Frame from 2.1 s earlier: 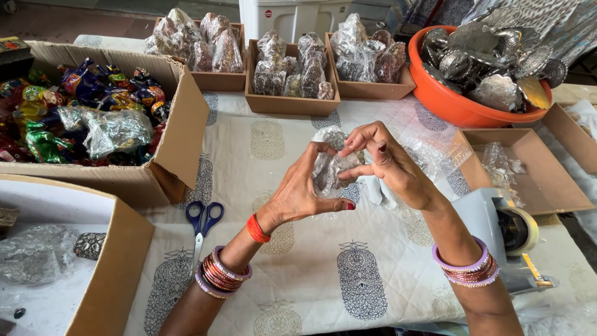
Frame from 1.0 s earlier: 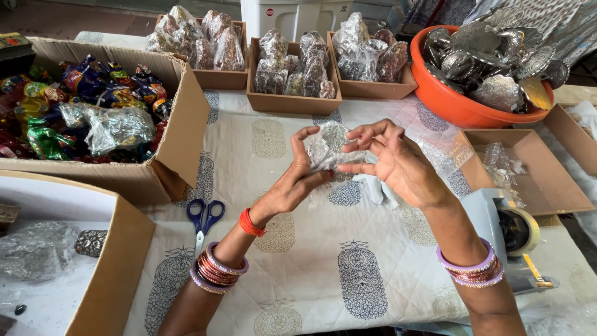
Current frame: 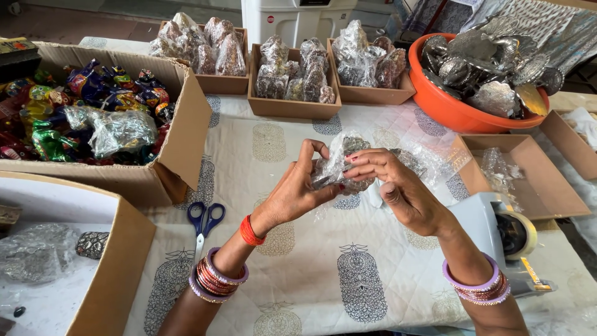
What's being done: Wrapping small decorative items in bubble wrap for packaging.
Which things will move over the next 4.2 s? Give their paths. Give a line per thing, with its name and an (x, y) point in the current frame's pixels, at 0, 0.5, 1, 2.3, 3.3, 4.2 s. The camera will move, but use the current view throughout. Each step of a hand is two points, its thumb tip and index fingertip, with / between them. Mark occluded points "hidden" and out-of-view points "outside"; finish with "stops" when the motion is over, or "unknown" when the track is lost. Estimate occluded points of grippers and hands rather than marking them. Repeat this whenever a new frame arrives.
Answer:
left hand: (338, 189)/(324, 154) (339, 192)/(339, 161) (336, 193)/(350, 170) (337, 187)/(337, 161) (339, 187)/(339, 163) (338, 188)/(342, 163)
right hand: (388, 188)/(357, 158) (377, 178)/(361, 159) (372, 176)/(368, 154) (357, 172)/(367, 145) (356, 157)/(359, 151) (369, 161)/(374, 154)

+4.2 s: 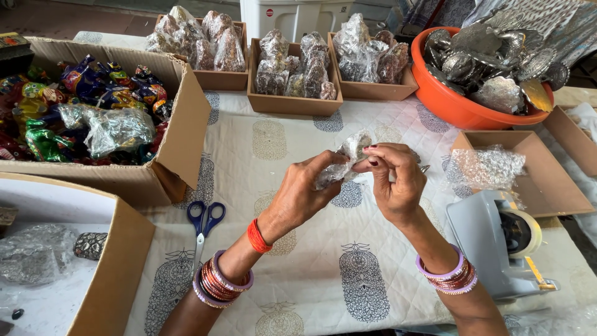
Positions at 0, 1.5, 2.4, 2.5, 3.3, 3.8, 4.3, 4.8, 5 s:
right hand: (371, 158)/(376, 151) (362, 165)/(358, 158) (367, 165)/(359, 156) (371, 159)/(367, 153) (361, 166)/(353, 156) (369, 168)/(352, 156) (373, 171)/(352, 153) (358, 170)/(353, 150) (358, 169)/(358, 152)

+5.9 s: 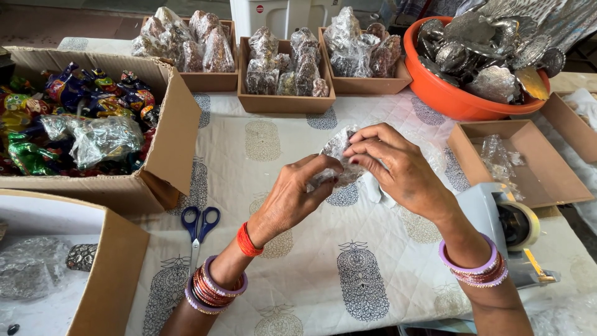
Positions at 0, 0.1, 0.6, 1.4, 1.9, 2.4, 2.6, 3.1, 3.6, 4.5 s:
silver ornament in clear plastic wrap: (340, 157) (339, 157) (338, 158) (331, 147) (342, 152) (342, 161) (343, 162) (346, 165) stops
left hand: (333, 185)/(339, 170) (334, 184)/(339, 168) (334, 184)/(339, 168) (328, 175)/(322, 148) (334, 180)/(321, 140) (338, 185)/(320, 159) (339, 187)/(325, 165) (338, 176)/(331, 174) (336, 173)/(332, 174) (337, 187)/(337, 178)
right hand: (353, 166)/(347, 152) (354, 164)/(348, 152) (352, 164)/(356, 152) (364, 163)/(340, 151) (360, 176)/(350, 171) (352, 168)/(350, 161) (352, 165)/(351, 159) (355, 167)/(353, 160) (355, 172)/(354, 166) (358, 171)/(355, 170)

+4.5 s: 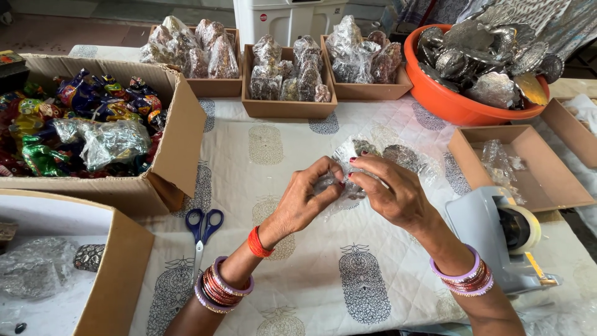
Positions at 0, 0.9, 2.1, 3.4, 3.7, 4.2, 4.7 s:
silver ornament in clear plastic wrap: (350, 168) (349, 157) (349, 148) (335, 139) (338, 142) (331, 137) (320, 140)
left hand: (338, 188)/(338, 179) (342, 188)/(339, 178) (343, 190)/(327, 155) (318, 169)/(313, 147) (320, 172)/(317, 151) (314, 167)/(303, 141) (311, 167)/(287, 130)
right hand: (359, 172)/(356, 172) (358, 175)/(350, 165) (343, 177)/(351, 171) (345, 173)/(338, 165) (347, 171)/(349, 165) (340, 172)/(330, 167) (358, 171)/(349, 161)

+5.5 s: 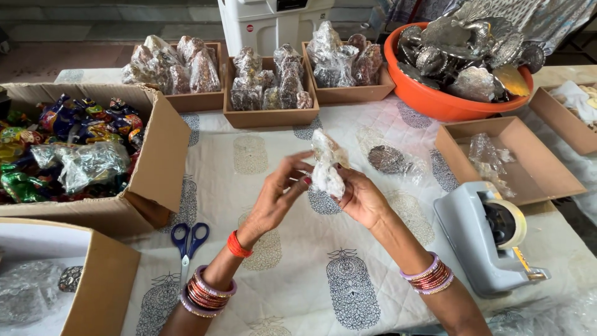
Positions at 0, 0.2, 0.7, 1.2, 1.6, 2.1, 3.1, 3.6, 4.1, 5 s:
silver ornament in clear plastic wrap: (327, 163) (330, 168) (310, 156) (309, 161) (327, 159) (330, 157) (308, 169) (313, 166) (297, 167) (343, 134)
left hand: (308, 179)/(313, 155) (317, 189)/(325, 163) (309, 181)/(308, 166) (317, 200)/(321, 180) (329, 208)/(331, 183) (315, 185)/(303, 165) (323, 189)/(278, 155) (322, 197)/(312, 178) (312, 194)/(307, 182) (347, 160)/(342, 155)
right hand: (343, 169)/(334, 166) (344, 173)/(335, 170) (343, 169)/(334, 161) (332, 185)/(331, 177) (331, 194)/(339, 186) (347, 185)/(350, 167) (325, 193)/(329, 190) (327, 192)/(327, 187) (323, 192)/(318, 180) (349, 168)/(350, 157)

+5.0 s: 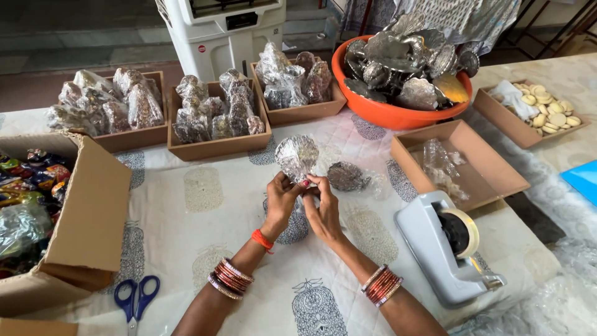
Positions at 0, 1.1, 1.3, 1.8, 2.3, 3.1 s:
silver ornament in clear plastic wrap: (297, 158) (277, 169) (276, 161) (291, 162) (273, 121) (240, 114)
left hand: (305, 183)/(300, 178) (284, 179)/(281, 170) (282, 174)/(276, 164) (286, 179)/(280, 167) (262, 155)/(249, 143) (261, 160)/(257, 154)
right hand: (307, 193)/(307, 180) (288, 187)/(294, 170) (283, 178)/(290, 161) (290, 177)/(294, 177) (267, 138)/(269, 130) (239, 130)/(261, 103)

